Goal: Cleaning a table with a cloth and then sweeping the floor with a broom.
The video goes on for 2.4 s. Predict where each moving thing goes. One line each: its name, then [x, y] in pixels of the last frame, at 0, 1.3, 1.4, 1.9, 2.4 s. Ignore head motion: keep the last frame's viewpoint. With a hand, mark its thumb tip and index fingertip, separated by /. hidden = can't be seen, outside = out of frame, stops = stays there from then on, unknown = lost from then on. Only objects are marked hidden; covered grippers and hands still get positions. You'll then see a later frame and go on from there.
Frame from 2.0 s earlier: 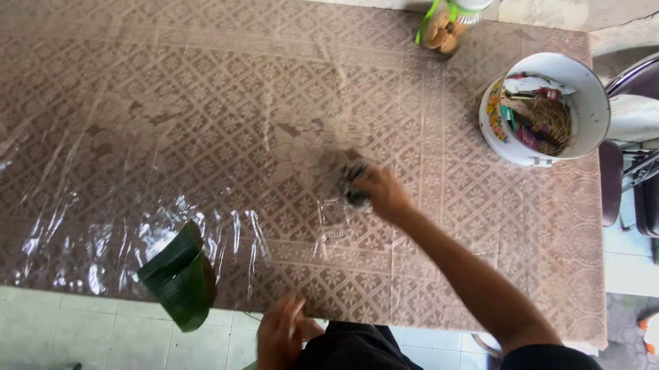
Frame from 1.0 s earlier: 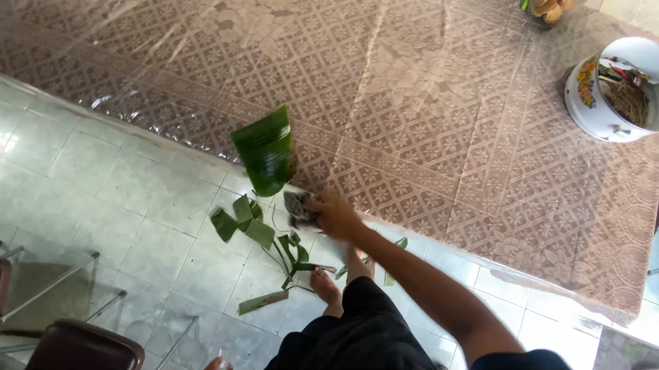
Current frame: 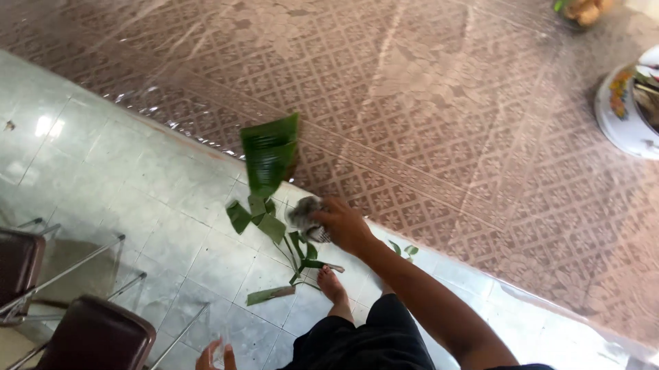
grey checkered cloth: [308, 218] [543, 178] [479, 215] [553, 242] [600, 197]
left hand: [228, 342]/[220, 340] [282, 317]/[271, 305] [285, 318]/[273, 309] [357, 277]/[353, 271] [401, 247]/[396, 237]
right hand: [326, 228]/[309, 215] [563, 183]/[551, 169] [482, 224]/[473, 234] [557, 255]/[555, 238] [588, 180]/[560, 185]

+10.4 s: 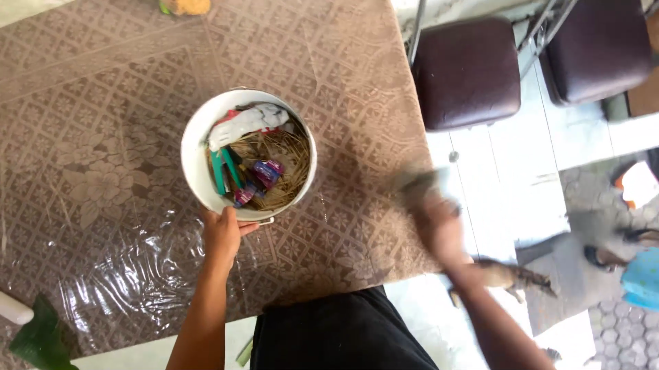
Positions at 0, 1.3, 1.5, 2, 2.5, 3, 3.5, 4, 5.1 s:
grey checkered cloth: [420, 187] [480, 165] [476, 113] outside outside outside [411, 14] [366, 16] [366, 16]
white enamel pot of odds and ends: [249, 155] [377, 138] [375, 142] [365, 130] stops
snack jar with white lid and green handle: [186, 6] [186, 6] [186, 6] [186, 6] [186, 6] [186, 6] [186, 6] [186, 6] [153, 99]
left hand: [229, 210]/[208, 199] [327, 174]/[313, 158] [329, 172]/[316, 163] [281, 172]/[264, 149] [281, 170]/[267, 153] [283, 174]/[270, 157] [280, 173]/[267, 156] [278, 171]/[266, 150] [267, 177]/[259, 163]
right hand: [416, 211]/[416, 208] [492, 165]/[503, 155] [484, 114]/[497, 101] [300, 18]/[292, 10] outside outside outside outside [132, 118]/[101, 65]

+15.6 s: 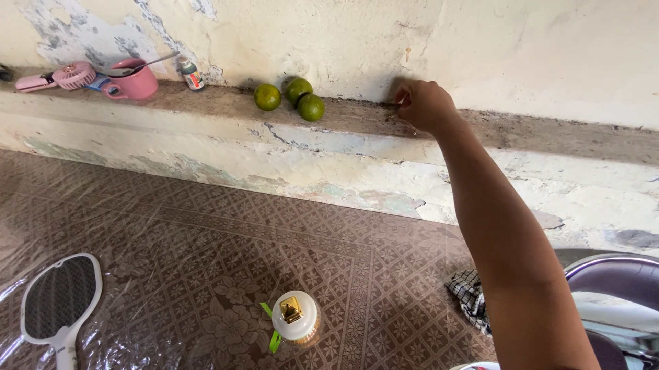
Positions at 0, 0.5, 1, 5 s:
grey checkered cloth: [471, 298] [471, 298] [471, 298] [361, 119]
tiny dark object: [398, 102] [420, 117] hidden hidden
right hand: [400, 111]/[397, 104] [423, 123]/[424, 115] outside [366, 122]/[346, 122]

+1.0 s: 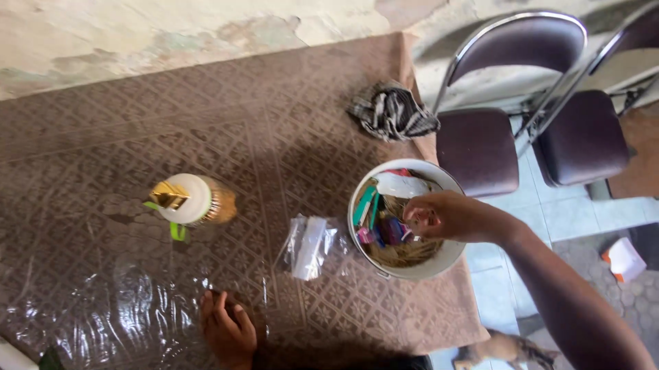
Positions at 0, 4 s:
grey checkered cloth: [392, 113] outside
right hand: [415, 238]/[405, 224] outside

